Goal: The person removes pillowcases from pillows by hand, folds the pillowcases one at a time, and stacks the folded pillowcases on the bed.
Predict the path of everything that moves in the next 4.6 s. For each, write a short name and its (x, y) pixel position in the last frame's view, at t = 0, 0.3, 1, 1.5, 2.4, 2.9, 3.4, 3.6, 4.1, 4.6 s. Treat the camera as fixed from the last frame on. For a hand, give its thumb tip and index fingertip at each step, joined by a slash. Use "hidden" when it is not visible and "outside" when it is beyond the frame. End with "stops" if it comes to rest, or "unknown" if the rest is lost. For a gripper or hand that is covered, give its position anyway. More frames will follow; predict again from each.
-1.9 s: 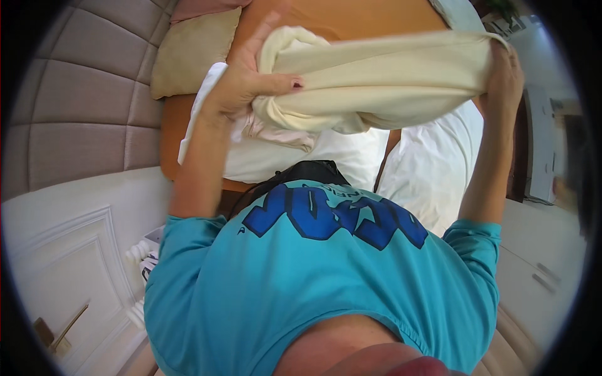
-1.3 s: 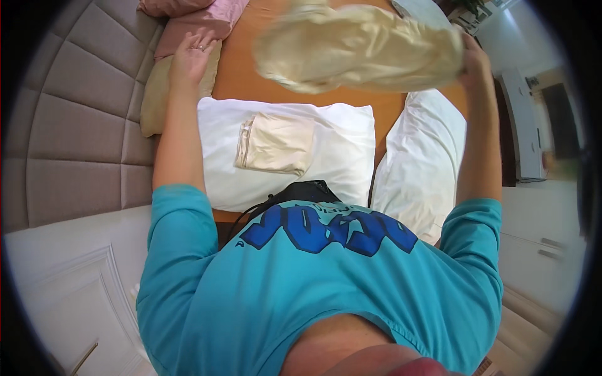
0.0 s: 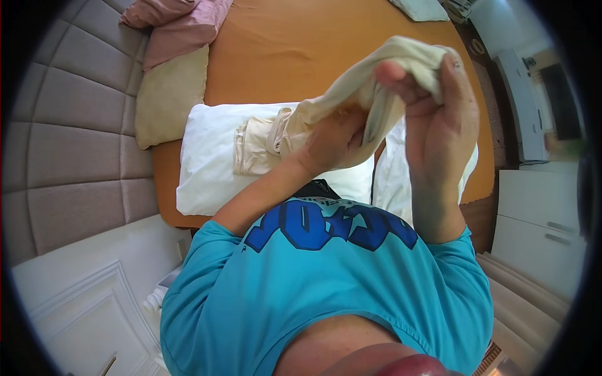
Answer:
cream satin pillowcase: (353, 89) (376, 78) (280, 26) (289, 83) (295, 152) (294, 151) (284, 129) (290, 129) (255, 102) (270, 139)
large white pillow: (221, 155) (221, 155) (221, 155) (221, 155) (221, 155) (221, 155) (221, 155) (221, 155) (221, 155) (310, 157)
left hand: (365, 132)/(372, 124) (350, 125)/(352, 107) unknown
right hand: (460, 61)/(423, 45) (505, 64)/(462, 31) unknown

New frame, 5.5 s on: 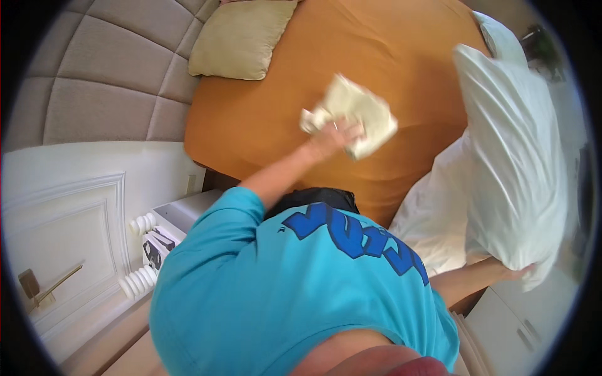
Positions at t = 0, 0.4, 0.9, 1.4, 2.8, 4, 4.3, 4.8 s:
cream satin pillowcase: (362, 111) (355, 143) stops
folded cream pillowcase: (312, 120) (328, 129) stops
large white pillow: (513, 160) (497, 164) (493, 167) stops
beige cushion cover: (240, 39) (240, 39) (255, 38) (342, 64) (387, 94) (357, 76) (361, 85) (335, 129)
white square cushion insert: hidden hidden hidden hidden hidden (317, 100) (322, 112) (296, 52)
left hand: (344, 139)/(357, 133) (269, 66)/(261, 77) (248, 40)/(251, 42) (276, 101)/(240, 72) (295, 51)/(298, 45) (306, 60)/(305, 58) (308, 55)/(310, 52) (273, 45)/(280, 38)
right hand: (527, 259)/(536, 253) (498, 233)/(490, 240) (328, 115)/(339, 98) (421, 89)/(427, 78) (329, 56)/(339, 62) (380, 109)/(382, 96) (322, 126)/(306, 100) (335, 61)/(347, 38)

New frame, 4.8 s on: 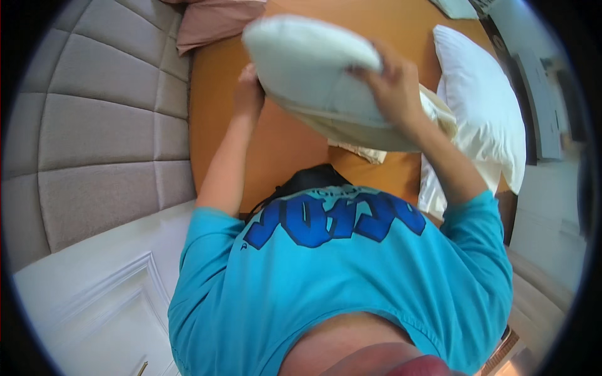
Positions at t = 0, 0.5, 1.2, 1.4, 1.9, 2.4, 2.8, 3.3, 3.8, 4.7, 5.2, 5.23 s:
beige cushion cover: (353, 132) (365, 125) (302, 45) (310, 63) (349, 79) (264, 44) (268, 38) (325, 100) (264, 107) (312, 162) (280, 114) (281, 115)
white square cushion insert: (320, 70) (369, 53) (339, 125) (357, 136) (371, 153) (336, 126) (426, 89) (428, 84) stops
left hand: (265, 72)/(270, 63) (384, 129)/(388, 114) (270, 44)/(263, 30) (282, 69)/(288, 72) (339, 90)/(340, 85) (235, 36)/(239, 39) (248, 32)/(247, 20) (305, 60)/(317, 52) (222, 77)/(247, 60) (241, 178)/(243, 177) (197, 152)/(195, 144) (203, 161)/(202, 154)
right hand: (355, 70)/(357, 47) (386, 12)/(386, 17) (376, 167)/(369, 137) (405, 187)/(400, 155) (360, 139)/(364, 121) (407, 199)/(411, 199) (489, 99)/(489, 96) (364, 121)/(377, 75) (315, 110)/(310, 102) (397, 152)/(390, 151) (406, 119)/(397, 109) (402, 131)/(392, 121)

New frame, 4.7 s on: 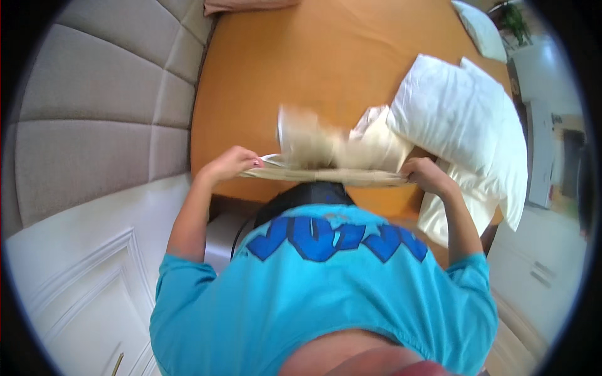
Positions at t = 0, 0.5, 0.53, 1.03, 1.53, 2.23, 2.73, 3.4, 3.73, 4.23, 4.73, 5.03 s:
cream satin pillowcase: (384, 143) (384, 143) (384, 143) (384, 143) (384, 143) (412, 118) (370, 118) (360, 127) stops
folded cream pillowcase: (365, 122) (365, 122) (365, 122) (365, 122) (365, 122) (373, 123) (344, 104) (303, 64) (303, 64) (303, 64) hidden hidden
beige cushion cover: (325, 160) (314, 104) (313, 106) (312, 110) (286, 111) (318, 103) (344, 152) stops
pink pillowcase: outside outside outside outside outside outside outside outside outside outside outside (311, 51)
pillow in pink pillowcase: (246, 5) (246, 5) (246, 5) (246, 5) (246, 5) (246, 5) (246, 5) (246, 5) outside (296, 11) outside outside
left hand: (253, 165)/(255, 163) (214, 127)/(216, 117) (218, 138)/(221, 130) (281, 111)/(283, 93) (303, 124)/(300, 121) (336, 117)/(331, 108) (286, 44)/(265, 14) (173, 29)/(155, 15) (188, 15)/(172, 4) (305, 6)/outside (248, 54)/(257, 41) (219, 189)/(219, 185)
right hand: (414, 171)/(407, 167) (438, 145)/(433, 134) (431, 155)/(425, 144) (368, 112)/(378, 101) (359, 135)/(370, 129) (430, 131)/(422, 126) (381, 147)/(384, 137) (303, 2)/outside outside/(310, 0) (294, 89)/(295, 85) (351, 76)/(342, 77) (388, 74)/(382, 72)

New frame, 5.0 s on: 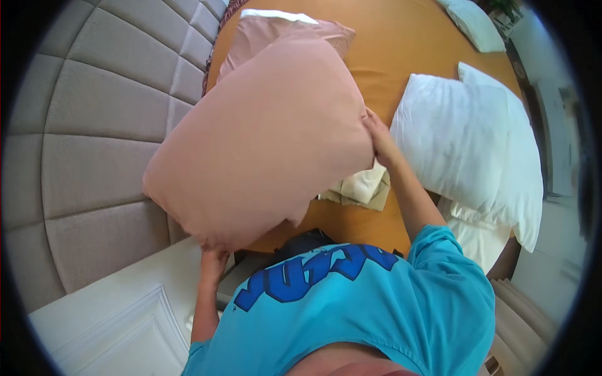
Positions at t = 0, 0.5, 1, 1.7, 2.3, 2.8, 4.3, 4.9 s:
pink pillowcase: (263, 141) (276, 156) (407, 101) (335, 85) (349, 96) (347, 106) (377, 139) (377, 129)
long white pillow: hidden hidden hidden hidden (340, 153) (311, 175) (316, 120) (382, 50)
left hand: (230, 253)/(229, 250) (285, 116)/(263, 82) unknown
right hand: (370, 115)/(366, 109) (359, 178)/(361, 171) (557, 259)/(563, 254) (338, 215)/(343, 216) (358, 171)/(357, 151) (332, 179)/(332, 160) (340, 149)/(336, 124) outside

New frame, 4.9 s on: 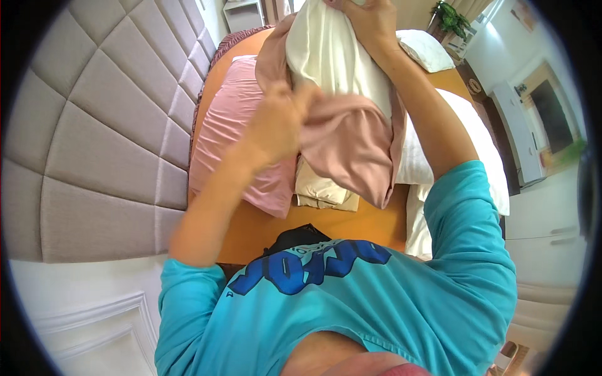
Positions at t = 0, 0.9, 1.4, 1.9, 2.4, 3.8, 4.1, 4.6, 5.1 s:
pink pillowcase: (343, 141) (318, 122) (337, 106) (355, 68) (315, 143) (339, 97) (354, 95) (395, 110) (438, 130)
long white pillow: (334, 56) (251, 190) (282, 173) (293, 138) (256, 215) (262, 187) (291, 179) (327, 168) (208, 85)
left hand: (319, 125)/(332, 106) (253, 141)/(259, 135) (259, 166)/(257, 147) (253, 146)/(264, 135) (253, 193)/(222, 155) (311, 168)/(299, 132) (296, 180)/(300, 166) (220, 225)/(219, 218) (143, 142)/(135, 139)
right hand: outside (260, 214)/(267, 203) (321, 147)/(315, 132) (360, 120)/(362, 100) (283, 204)/(266, 183) (346, 117)/(346, 98) (374, 94)/(367, 83) (403, 110)/(407, 111) (461, 119)/(464, 115)

